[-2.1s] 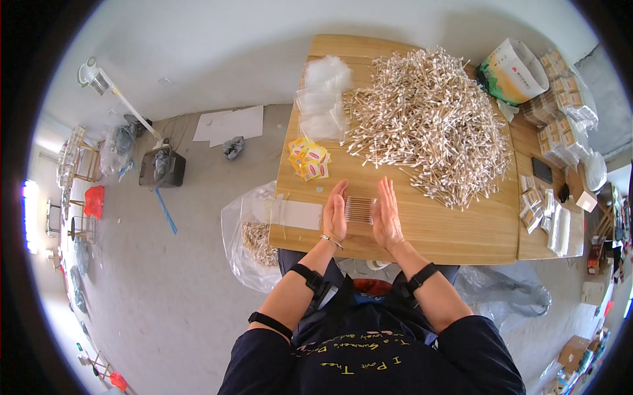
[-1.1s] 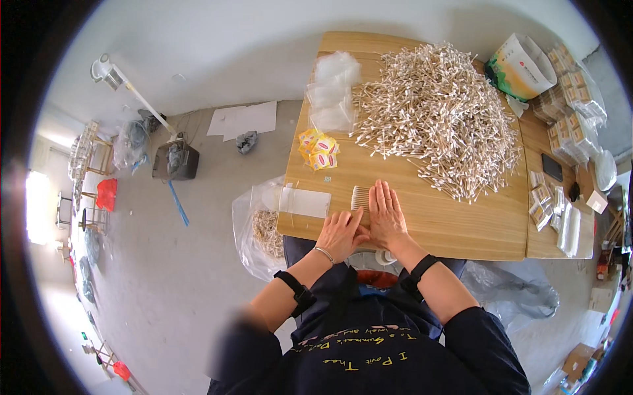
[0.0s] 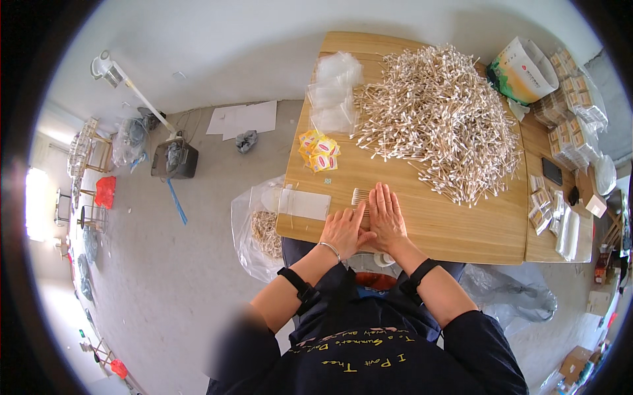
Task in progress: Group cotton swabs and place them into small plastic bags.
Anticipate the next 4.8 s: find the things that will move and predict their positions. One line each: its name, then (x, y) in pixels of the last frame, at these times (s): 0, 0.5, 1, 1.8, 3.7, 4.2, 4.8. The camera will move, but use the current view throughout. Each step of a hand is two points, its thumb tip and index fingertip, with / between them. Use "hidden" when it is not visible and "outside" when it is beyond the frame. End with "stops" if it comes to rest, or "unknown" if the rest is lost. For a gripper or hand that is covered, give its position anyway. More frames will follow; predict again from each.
bunch of cotton swabs: (366, 203) (367, 203) (367, 204) (366, 208) (316, 206) stops
left hand: (374, 234)/(361, 203) (376, 232)/(362, 199) (377, 231)/(362, 199) (360, 219)/(360, 193) (304, 192)/(312, 179) (297, 193)/(307, 180) (295, 192)/(306, 180)
right hand: (358, 225)/(375, 190) (360, 225)/(376, 190) (365, 224)/(376, 191) (360, 226)/(376, 191) (312, 224)/(329, 197) (308, 223)/(327, 196) (308, 226)/(324, 197)

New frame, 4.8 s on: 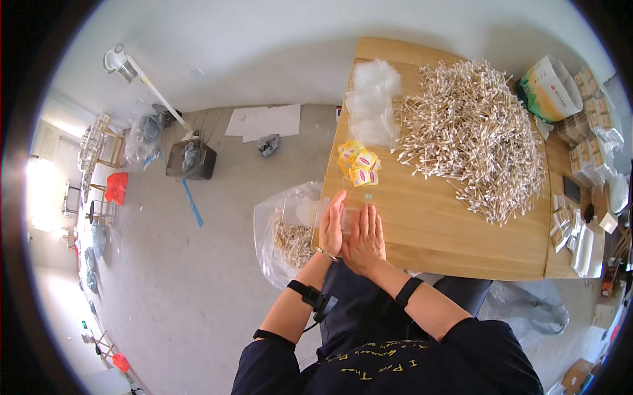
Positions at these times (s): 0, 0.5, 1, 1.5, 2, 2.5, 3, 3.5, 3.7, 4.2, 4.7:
bunch of cotton swabs: (350, 221) (339, 217) (325, 216) (317, 216) (310, 215) (321, 215) stops
yellow paper label: hidden hidden hidden hidden hidden hidden (372, 176) (332, 212) (327, 212) (320, 213) (321, 213)
left hand: (333, 205)/(342, 192) (331, 220)/(328, 193) (311, 225)/(318, 200) (302, 219)/(289, 193) (310, 205)/(312, 207) stops
right hand: (342, 240)/(360, 211) (333, 239)/(350, 209) (322, 237)/(340, 208) unknown

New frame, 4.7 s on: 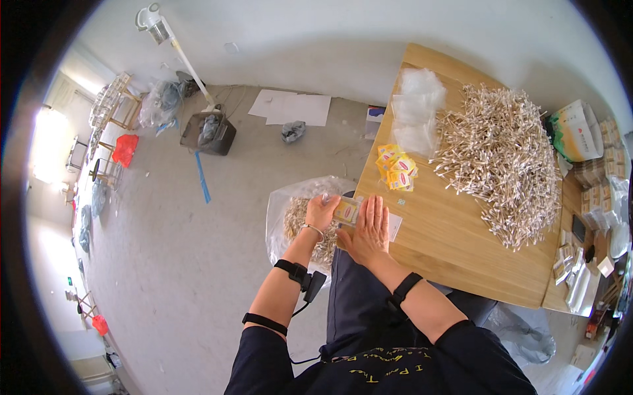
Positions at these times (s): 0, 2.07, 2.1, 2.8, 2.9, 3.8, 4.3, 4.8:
bunch of cotton swabs: hidden hidden hidden (469, 224) (471, 225) (428, 232) (425, 238) (427, 233)
left hand: (337, 197)/(335, 204) (413, 240)/(421, 223) (413, 238)/(422, 221) (460, 226)/(468, 218) (464, 218)/(471, 209) (422, 236)/(424, 228) (423, 239)/(424, 235) (423, 239)/(425, 223)
right hand: (339, 232)/(367, 200) (460, 233)/(473, 217) (468, 232)/(480, 217) (481, 237)/(491, 226) (481, 237)/(491, 226) (477, 234)/(480, 226) (449, 222)/(452, 216) (442, 225)/(443, 223)

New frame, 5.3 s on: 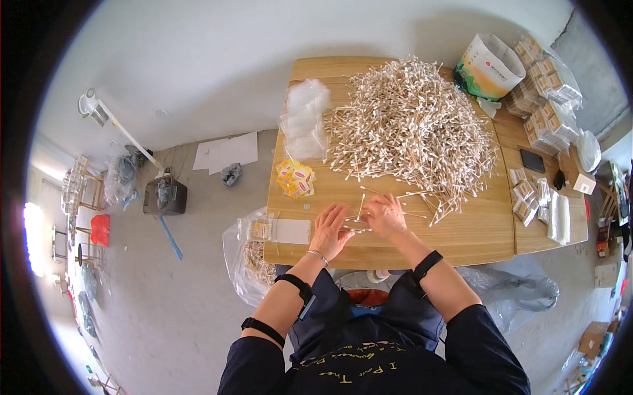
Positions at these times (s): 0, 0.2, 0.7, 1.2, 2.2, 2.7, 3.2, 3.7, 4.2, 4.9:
bunch of cotton swabs: (355, 226) (356, 225) (353, 226) (349, 225) (348, 229) (362, 225) stops
left hand: (350, 234)/(347, 207) (351, 233)/(347, 206) (351, 232)/(347, 208) (340, 218)/(341, 214) (252, 261)/(244, 254) (354, 239)/(350, 212) (359, 234)/(356, 204) (365, 234)/(363, 210) (358, 237)/(352, 215) (359, 236)/(354, 213)
right hand: (369, 211)/(369, 206) (366, 214)/(365, 210) (366, 218)/(369, 217) (361, 219)/(361, 217) (367, 209)/(367, 205) (386, 206)/(385, 196) (424, 219)/(433, 206) (397, 209)/(396, 206) (392, 210)/(391, 204) (386, 217)/(382, 208)

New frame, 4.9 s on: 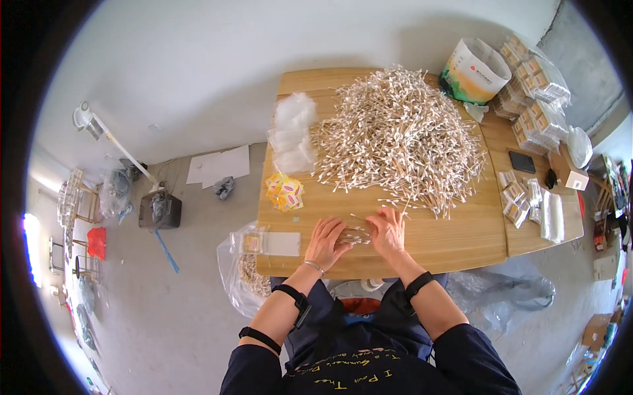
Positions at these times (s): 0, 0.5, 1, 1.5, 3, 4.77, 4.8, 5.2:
bunch of cotton swabs: (354, 236) (351, 236) (354, 234) (354, 233) (353, 236) (339, 235) (339, 236) (337, 241)
left hand: (350, 246)/(343, 224) (352, 246)/(341, 222) (352, 246)/(342, 222) (351, 245)/(343, 222) (351, 247)/(344, 226) (328, 230)/(323, 214) (324, 229)/(321, 214) (317, 227)/(319, 213)
right hand: (375, 226)/(371, 218) (367, 234)/(367, 229) (371, 234)/(371, 229) (370, 235)/(371, 230) (373, 230)/(375, 225) (349, 231)/(357, 211) (349, 232)/(357, 211) (331, 267)/(342, 233)

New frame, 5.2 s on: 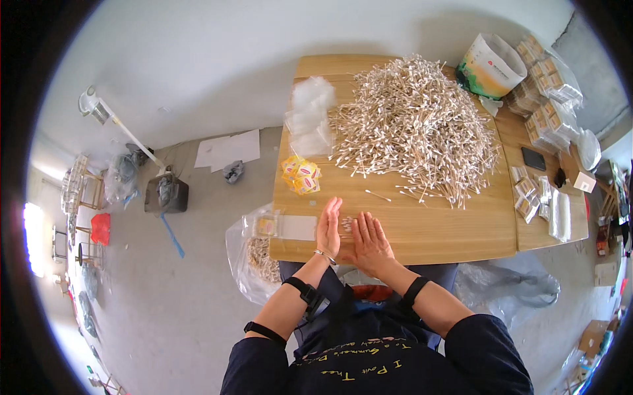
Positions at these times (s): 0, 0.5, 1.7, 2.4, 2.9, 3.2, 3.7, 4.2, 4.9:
right hand: (344, 253)/(356, 219) (347, 258)/(355, 222) (350, 239)/(360, 209) (379, 205)/(373, 190) (373, 217)/(367, 203) (373, 210)/(373, 193) (362, 215)/(359, 202) (363, 210)/(361, 197) (352, 239)/(367, 207)

